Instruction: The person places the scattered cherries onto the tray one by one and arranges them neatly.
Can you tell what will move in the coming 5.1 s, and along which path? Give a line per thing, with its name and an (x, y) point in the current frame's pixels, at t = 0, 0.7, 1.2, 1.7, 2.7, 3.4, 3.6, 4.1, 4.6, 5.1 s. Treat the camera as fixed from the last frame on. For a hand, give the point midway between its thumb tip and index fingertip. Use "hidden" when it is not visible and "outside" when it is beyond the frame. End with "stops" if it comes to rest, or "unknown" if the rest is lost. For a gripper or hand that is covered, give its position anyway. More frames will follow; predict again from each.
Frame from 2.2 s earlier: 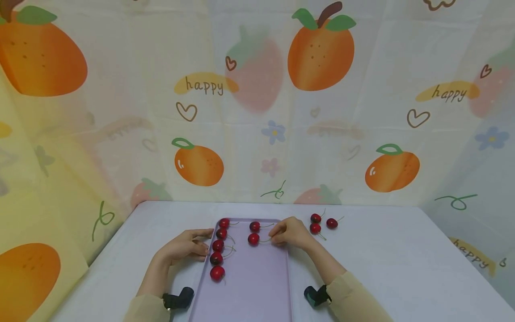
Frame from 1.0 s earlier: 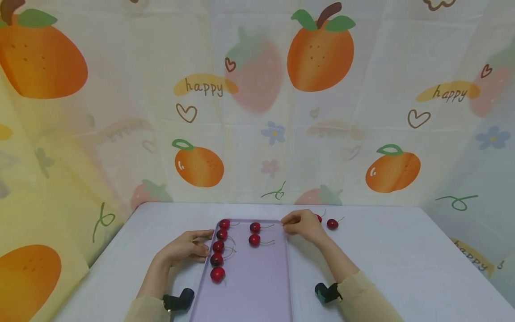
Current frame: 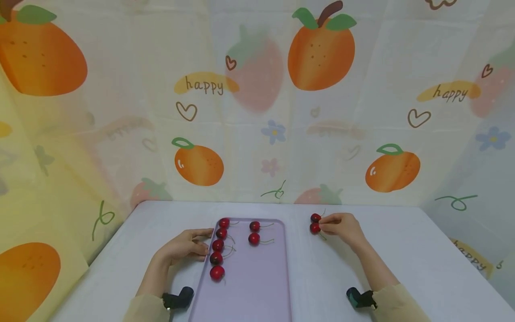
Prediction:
red cherry with stem: (315, 229) (315, 229) (315, 229) (315, 229) (314, 229) (308, 228) (303, 226) (286, 229) (265, 238) (253, 251)
right hand: (314, 223) (319, 234) (318, 236) (317, 237) (316, 238) (311, 238) (306, 236) (291, 238) (272, 246) (262, 255)

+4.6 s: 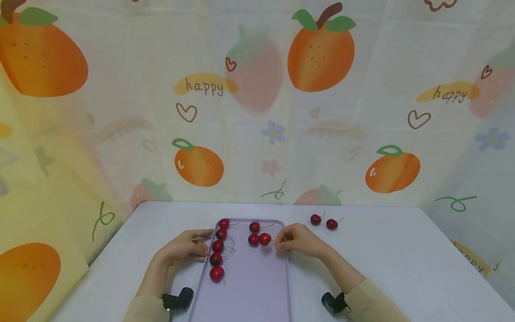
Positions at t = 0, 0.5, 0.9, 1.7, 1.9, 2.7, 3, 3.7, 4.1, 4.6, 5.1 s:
red cherry with stem: (265, 239) (253, 252) stops
right hand: (272, 246) (261, 256) (261, 259) (261, 253) (261, 252) (280, 228) (303, 217) (339, 210) (338, 218) stops

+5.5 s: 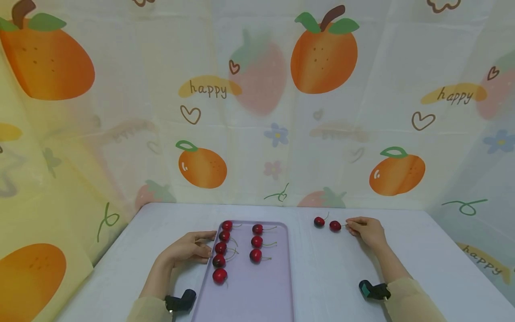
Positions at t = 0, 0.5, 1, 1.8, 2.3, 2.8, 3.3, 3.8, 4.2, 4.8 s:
red cherry with stem: (335, 226) (334, 222) (324, 225) (290, 238) (273, 254) (265, 263) (260, 266) (252, 268) stops
right hand: (342, 222) (341, 219) (331, 218) (299, 230) (282, 243) (274, 256) (270, 262) (262, 269) (258, 270) (260, 264)

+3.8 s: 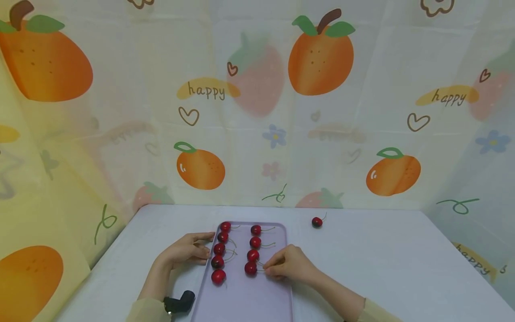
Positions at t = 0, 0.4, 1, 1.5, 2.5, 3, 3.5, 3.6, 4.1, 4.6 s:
right hand: (261, 269) (257, 270) (258, 265) (267, 253) (315, 216) (323, 212) (322, 213) (322, 213) (320, 214) (318, 218)

